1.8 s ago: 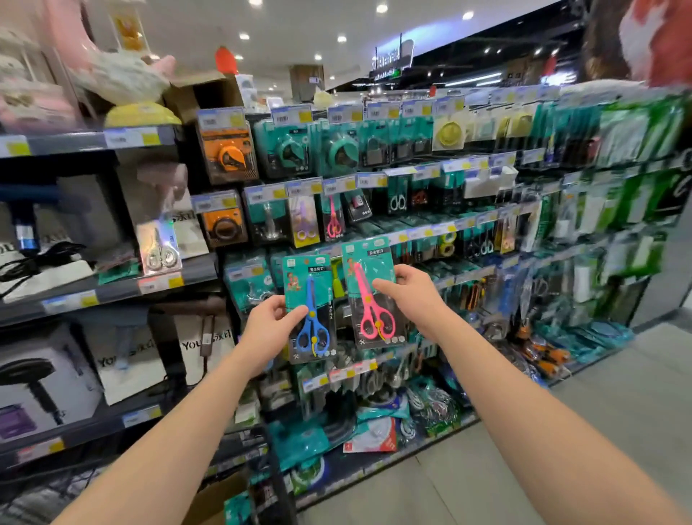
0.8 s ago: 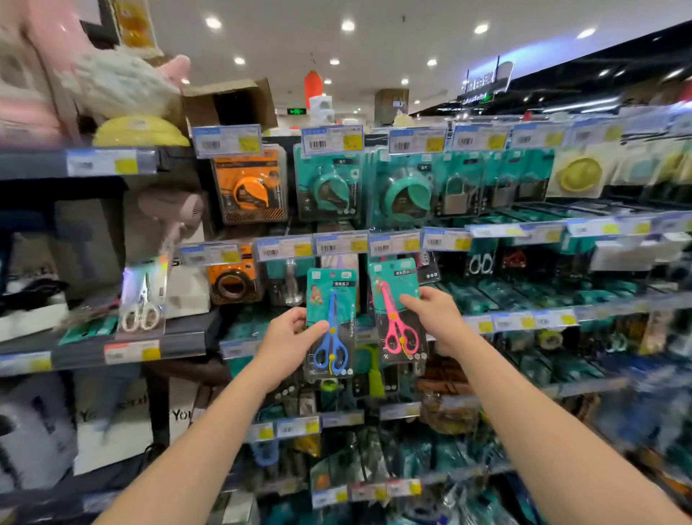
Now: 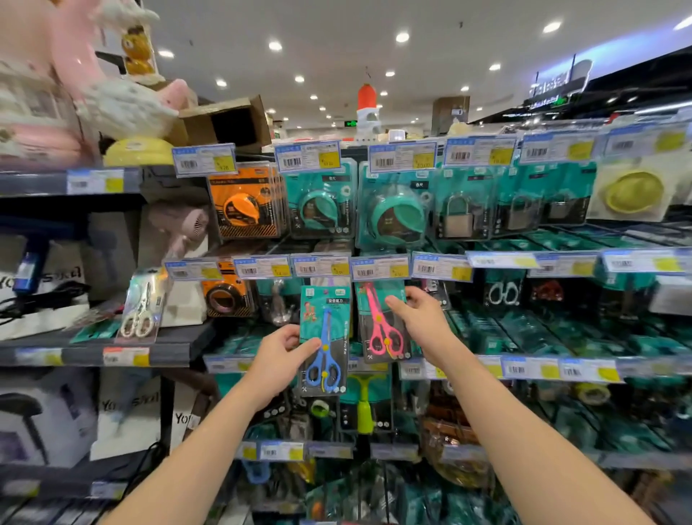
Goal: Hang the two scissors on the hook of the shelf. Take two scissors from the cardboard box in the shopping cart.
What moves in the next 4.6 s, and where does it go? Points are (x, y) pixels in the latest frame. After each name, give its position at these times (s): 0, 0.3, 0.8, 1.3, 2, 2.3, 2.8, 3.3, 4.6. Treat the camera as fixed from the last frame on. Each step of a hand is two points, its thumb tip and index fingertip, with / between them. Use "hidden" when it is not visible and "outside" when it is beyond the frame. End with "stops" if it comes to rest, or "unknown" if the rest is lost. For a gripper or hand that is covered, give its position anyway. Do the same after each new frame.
blue safety scissors pack: (325, 339) (323, 339) (334, 338) (370, 335) (383, 318) (383, 319) (378, 312) (373, 311) hidden
bright pink safety scissors pack: (383, 319) (384, 322) (383, 313) (396, 311) (396, 311) (396, 311) (396, 311) (396, 311) hidden
left hand: (319, 339)/(317, 335) (317, 338)/(314, 333) (328, 337)/(326, 334) (363, 328)/(361, 327) (383, 302)/(371, 320) (375, 303)/(369, 313) (366, 320)/(354, 308) (347, 352)/(348, 330) outside
right hand: (384, 292)/(393, 288) (389, 295)/(399, 290) (386, 284)/(397, 283) (405, 294)/(407, 303) (382, 299)/(383, 298) (382, 295)/(391, 301) (381, 318)/(392, 315) (391, 340)/(404, 327) outside

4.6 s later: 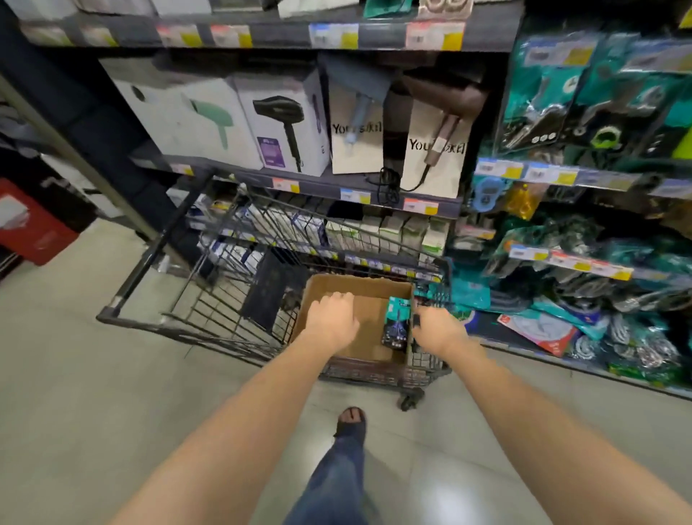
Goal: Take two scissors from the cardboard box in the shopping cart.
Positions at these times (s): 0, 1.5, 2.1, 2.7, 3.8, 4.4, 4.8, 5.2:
small dark blue scissors pack: (397, 322) (397, 320) (393, 316) (339, 316) (330, 327) (331, 326) (332, 326) (335, 312)
small dark blue scissors pack: hidden hidden hidden (377, 318) (370, 326) (363, 326) (364, 327) (366, 316)
left hand: (354, 314)/(347, 302) (396, 322)/(389, 319) (398, 316)/(391, 309) (340, 323)/(334, 319) (329, 326)/(326, 327) (330, 326)/(328, 324) (332, 322)/(329, 326) (333, 310)/(330, 311)
right hand: (417, 326)/(414, 319) (418, 315)/(416, 308) (410, 316)/(408, 309) (380, 333)/(379, 327) (367, 336)/(382, 326) (360, 336)/(377, 321) (367, 328)/(374, 325) (369, 321)/(368, 312)

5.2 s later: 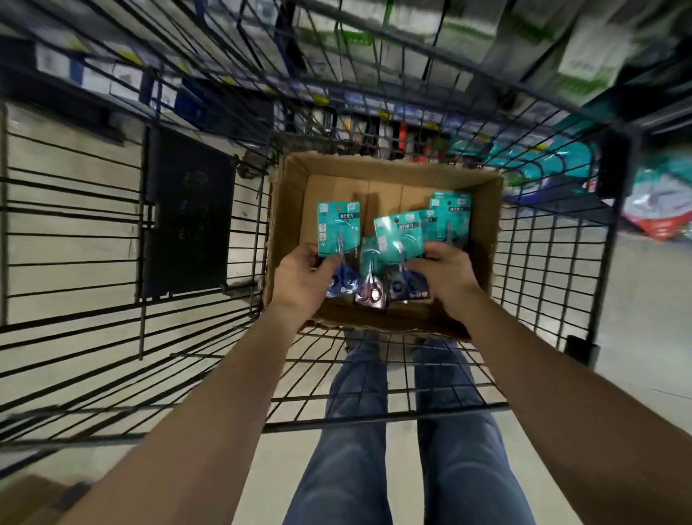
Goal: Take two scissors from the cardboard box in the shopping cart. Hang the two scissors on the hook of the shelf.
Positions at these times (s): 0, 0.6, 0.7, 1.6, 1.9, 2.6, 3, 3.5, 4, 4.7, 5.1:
small dark blue scissors pack: (339, 248) (565, 261) outside hidden hidden hidden hidden hidden hidden hidden hidden
small dark blue scissors pack: (402, 255) outside outside hidden hidden hidden hidden hidden hidden hidden hidden
left hand: (338, 255)/(331, 253) (543, 274)/(529, 258) outside/(690, 257) unknown
right hand: (407, 263)/(407, 250) outside outside unknown

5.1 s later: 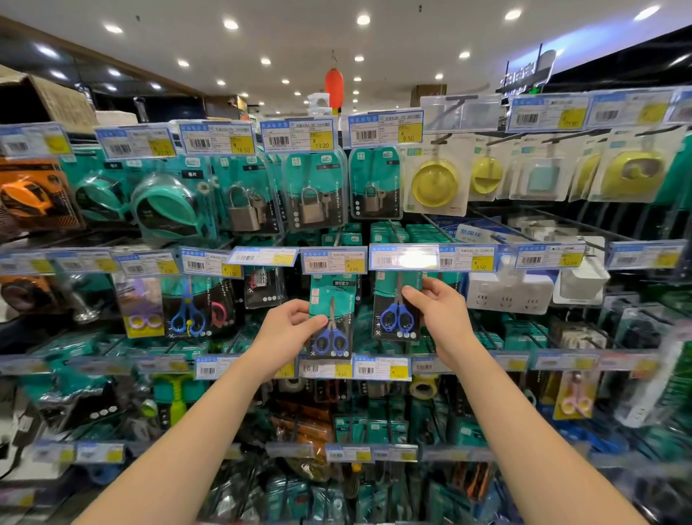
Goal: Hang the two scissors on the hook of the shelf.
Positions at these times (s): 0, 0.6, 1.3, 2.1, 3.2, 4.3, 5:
small dark blue scissors pack: (332, 317) (335, 316) (337, 318) (369, 310) (371, 311) (347, 311) (387, 318)
left hand: (324, 317)/(323, 313) (329, 315)/(326, 313) (330, 316)/(329, 314) (373, 310)/(364, 301) (377, 310)/(367, 302) (350, 313)/(338, 307) (387, 322)/(379, 312)
right hand: (404, 283)/(420, 272) (402, 286)/(413, 277) (404, 285)/(411, 278) (399, 285)/(408, 279) (400, 263)/(395, 275) (390, 283)/(409, 283) (402, 294)/(404, 297)

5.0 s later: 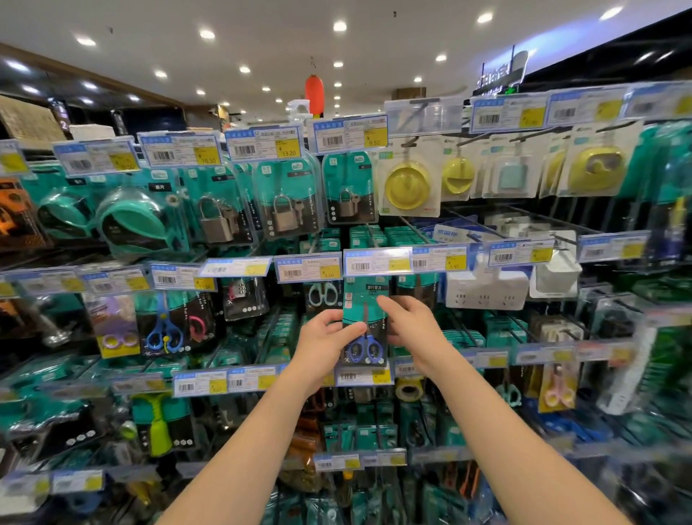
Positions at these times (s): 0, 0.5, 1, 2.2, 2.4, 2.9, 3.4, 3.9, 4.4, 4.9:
small dark blue scissors pack: (365, 323) (374, 303) stops
right hand: (379, 297)/(383, 300) (382, 290)/(379, 283) (387, 280)/(398, 272) (380, 268)/(386, 285) (379, 270)/(378, 281) (378, 271)/(373, 267) (377, 266)/(374, 269) (379, 267)/(373, 268) (377, 267)/(370, 266) (379, 303)/(384, 306)

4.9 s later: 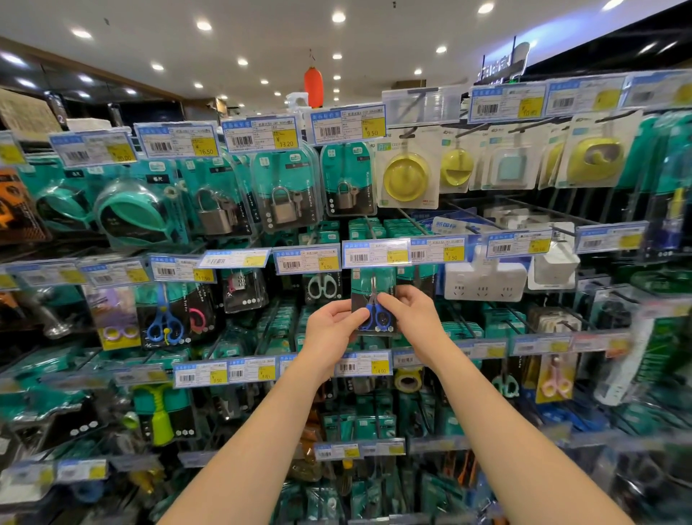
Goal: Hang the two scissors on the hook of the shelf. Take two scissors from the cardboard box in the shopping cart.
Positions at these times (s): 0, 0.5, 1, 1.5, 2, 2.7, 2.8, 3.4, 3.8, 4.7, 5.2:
small dark blue scissors pack: (374, 299) (370, 290) (367, 286) (367, 286) (367, 286) hidden hidden hidden hidden hidden hidden
left hand: (366, 310)/(365, 305) (352, 315)/(344, 301) (341, 334)/(339, 310) (212, 422)/(224, 394) outside outside outside outside outside outside outside
right hand: (378, 295)/(383, 298) (374, 286)/(384, 291) (387, 324)/(392, 316) (279, 435)/(286, 403) outside outside outside outside outside outside outside

